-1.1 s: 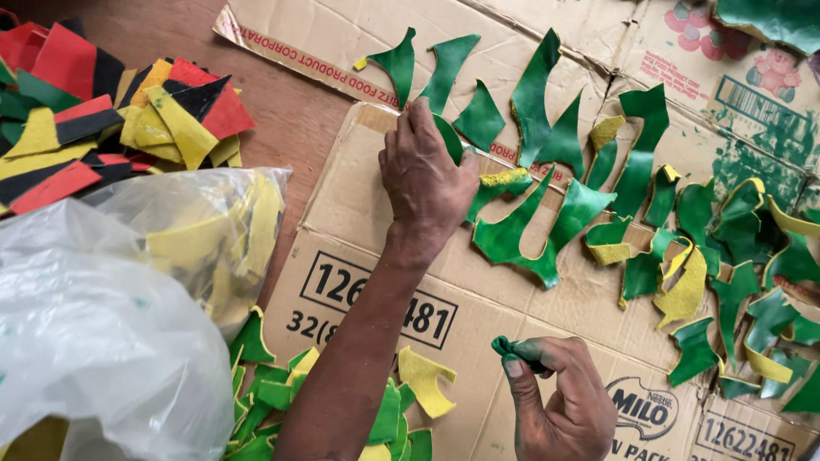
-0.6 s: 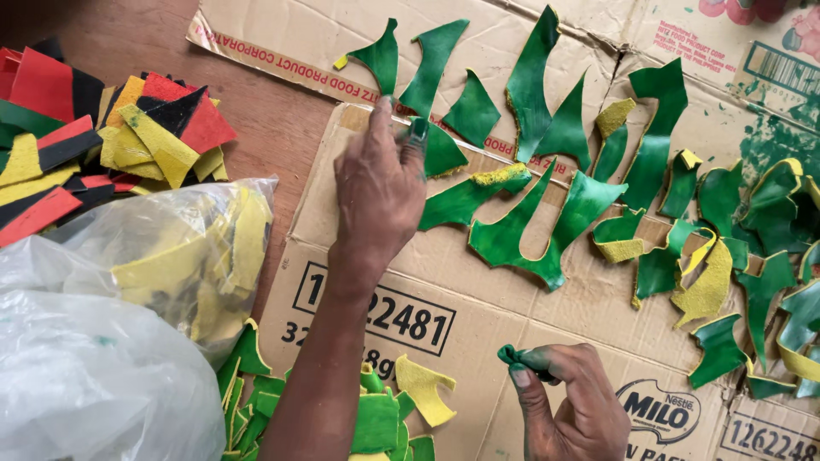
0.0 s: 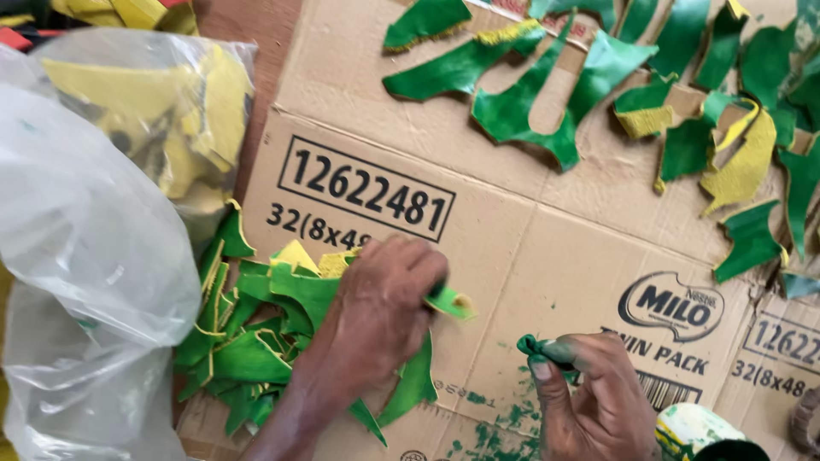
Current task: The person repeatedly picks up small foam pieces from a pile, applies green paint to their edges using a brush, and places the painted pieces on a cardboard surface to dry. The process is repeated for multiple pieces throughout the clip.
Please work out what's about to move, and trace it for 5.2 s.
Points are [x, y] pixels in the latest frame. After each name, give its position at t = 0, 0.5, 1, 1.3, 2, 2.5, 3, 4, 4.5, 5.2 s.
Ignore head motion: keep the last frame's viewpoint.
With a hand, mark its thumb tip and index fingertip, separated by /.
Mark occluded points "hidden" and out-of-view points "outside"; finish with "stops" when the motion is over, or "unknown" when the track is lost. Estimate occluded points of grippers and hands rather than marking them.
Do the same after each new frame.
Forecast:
notched green and yellow foam piece: [448, 302] [513, 439] [504, 435] [512, 440] [524, 452] [522, 458] [522, 449] [518, 434] [516, 438] [518, 444]
green-stained cloth paint dauber: [534, 348] outside outside [576, 458] outside outside outside [540, 433] [524, 445] outside
left hand: [428, 311]/[436, 288] outside/[513, 437] [489, 451]/[503, 434] [498, 460]/[507, 444] outside/[543, 457] outside outside outside outside outside
right hand: [541, 355]/[555, 347] outside outside [571, 460]/outside outside outside outside [532, 432]/[540, 427] [533, 453]/[539, 449] outside

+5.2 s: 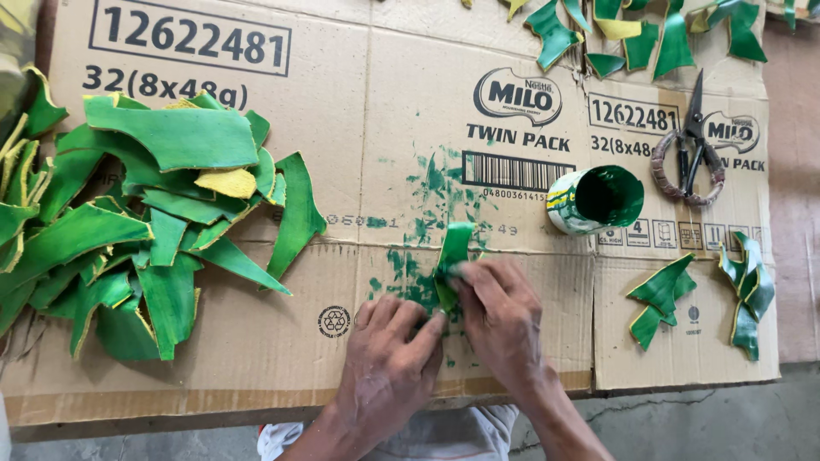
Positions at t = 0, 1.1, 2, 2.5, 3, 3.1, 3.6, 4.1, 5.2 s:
notched green and yellow foam piece: [452, 260] [455, 312] [442, 309] [424, 309] [432, 302] [434, 305] [432, 302] [434, 292] [247, 31]
green-stained cloth paint dauber: [454, 273] [493, 312] [462, 383] [425, 276] [465, 311] [451, 283] [441, 332] [472, 352] [363, 96]
left hand: [436, 342]/[441, 314] [414, 278]/[438, 272] [418, 278]/[436, 264] [414, 274]/[410, 265] [414, 277]/[411, 266] [414, 278]/[414, 264] [413, 273]/[411, 263] [413, 274]/[414, 253] [223, 8]/[227, 1]
right hand: [461, 280]/[460, 267] [505, 318]/[505, 305] [491, 392]/[471, 374] [440, 294]/[435, 279] [480, 318]/[473, 306] [461, 293]/[452, 280] [452, 335]/[444, 323] [495, 361]/[487, 344] [385, 112]/[376, 63]

